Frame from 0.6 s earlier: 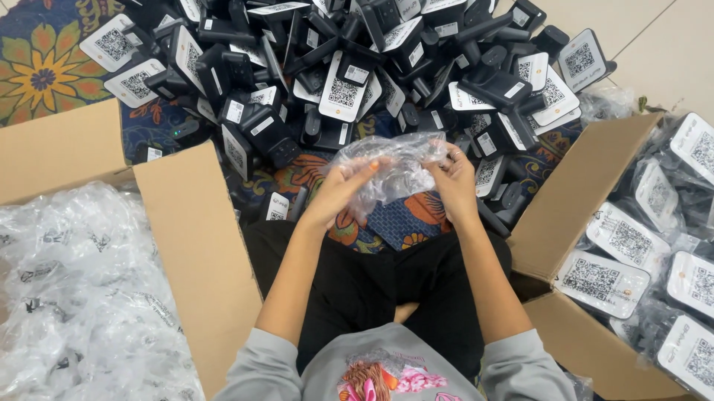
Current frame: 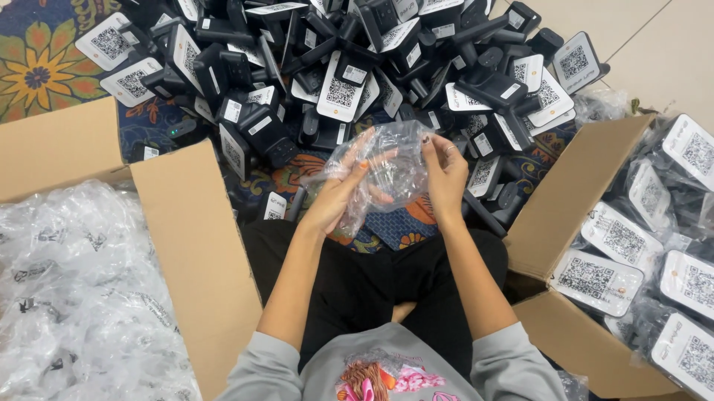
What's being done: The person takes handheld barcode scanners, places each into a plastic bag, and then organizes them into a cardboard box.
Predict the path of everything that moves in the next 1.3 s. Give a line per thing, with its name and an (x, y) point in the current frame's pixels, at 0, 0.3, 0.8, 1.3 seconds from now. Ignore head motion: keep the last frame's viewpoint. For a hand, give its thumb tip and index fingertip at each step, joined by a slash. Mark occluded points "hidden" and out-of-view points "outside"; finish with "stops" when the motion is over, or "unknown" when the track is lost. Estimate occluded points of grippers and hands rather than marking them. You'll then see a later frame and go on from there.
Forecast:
clear plastic bag: (379, 173) (387, 164) (367, 146) (347, 133)
left hand: (362, 160)/(370, 132) (350, 159)/(353, 130) (347, 140)/(350, 122) (305, 137)/(309, 116)
right hand: (427, 142)/(427, 136) (462, 131)/(453, 134) (410, 152)/(421, 137) (441, 147)/(441, 135)

